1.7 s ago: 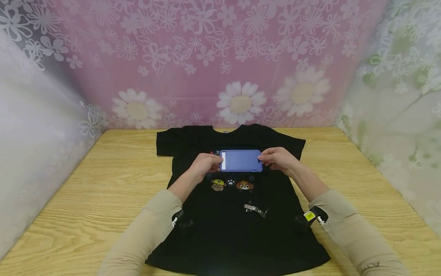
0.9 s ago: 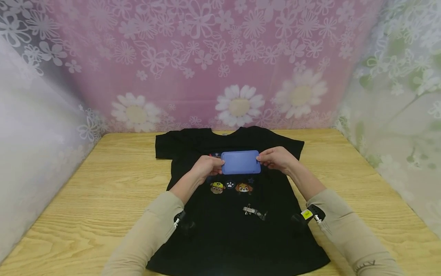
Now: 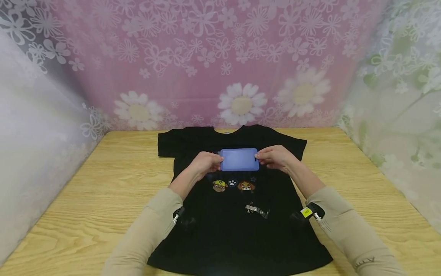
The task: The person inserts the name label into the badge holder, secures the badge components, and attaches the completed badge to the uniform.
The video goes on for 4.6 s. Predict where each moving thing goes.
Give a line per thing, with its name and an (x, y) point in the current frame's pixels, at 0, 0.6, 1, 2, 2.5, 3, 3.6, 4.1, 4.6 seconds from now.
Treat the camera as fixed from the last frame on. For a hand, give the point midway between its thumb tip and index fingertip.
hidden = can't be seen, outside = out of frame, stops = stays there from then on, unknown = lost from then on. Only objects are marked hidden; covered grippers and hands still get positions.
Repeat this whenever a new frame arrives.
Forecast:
metal badge pin clip with clear strap: (256, 210) (256, 210) (256, 210) (255, 210) (254, 206) (260, 191) (264, 170) (265, 164) (263, 161)
right hand: (260, 156) (264, 173) (258, 193) (254, 210) (255, 206) (261, 188) (268, 169) (268, 162) (264, 159)

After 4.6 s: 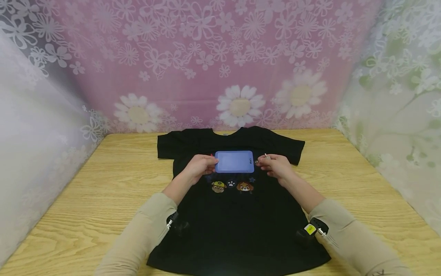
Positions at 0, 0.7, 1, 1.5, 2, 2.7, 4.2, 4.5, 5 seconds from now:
blue badge holder: (234, 162) (234, 161) (235, 161) (233, 161) (231, 162) (230, 162) (236, 174) stops
metal badge pin clip with clear strap: (261, 161) (261, 161) (260, 161) (258, 159) (256, 158) (255, 151) (246, 149) stops
left hand: (224, 161) (224, 162) (224, 162) (223, 162) (221, 163) (222, 170) (244, 160) (246, 158) (247, 156)
right hand: (262, 159) (262, 158) (261, 158) (260, 158) (258, 158) (257, 149) (246, 148) (247, 146) (247, 144)

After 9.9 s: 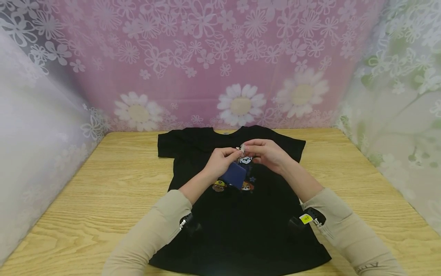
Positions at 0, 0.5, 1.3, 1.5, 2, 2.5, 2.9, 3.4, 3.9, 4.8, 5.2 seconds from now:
blue badge holder: (234, 176) (233, 177) (235, 179) (235, 179) (236, 183) (235, 190) (233, 186) (236, 175) (237, 168) stops
metal badge pin clip with clear strap: (243, 150) (245, 157) (245, 161) (246, 161) (246, 162) (247, 165) (245, 162) (245, 156) (245, 149) stops
left hand: (246, 153) (247, 160) (248, 164) (248, 163) (248, 164) (249, 168) (247, 161) (246, 154) (247, 149) stops
right hand: (248, 146) (246, 150) (249, 157) (249, 157) (249, 156) (250, 163) (250, 161) (252, 153) (252, 146) stops

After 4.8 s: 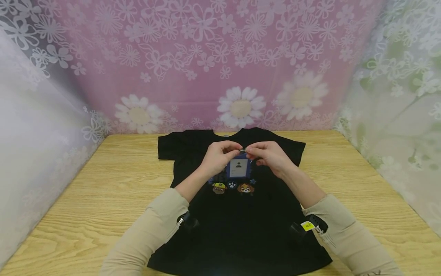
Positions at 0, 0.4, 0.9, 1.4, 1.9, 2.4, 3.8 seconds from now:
blue badge holder: (238, 168) (237, 168) (237, 168) (235, 167) (220, 162) (205, 165) (190, 174)
metal badge pin clip with clear strap: (243, 151) (242, 151) (242, 151) (240, 149) (227, 144) (207, 146) (193, 151)
left hand: (245, 150) (244, 150) (244, 150) (241, 145) (229, 139) (210, 142) (195, 146)
right hand: (251, 150) (250, 151) (248, 152) (247, 149) (235, 143) (216, 146) (207, 145)

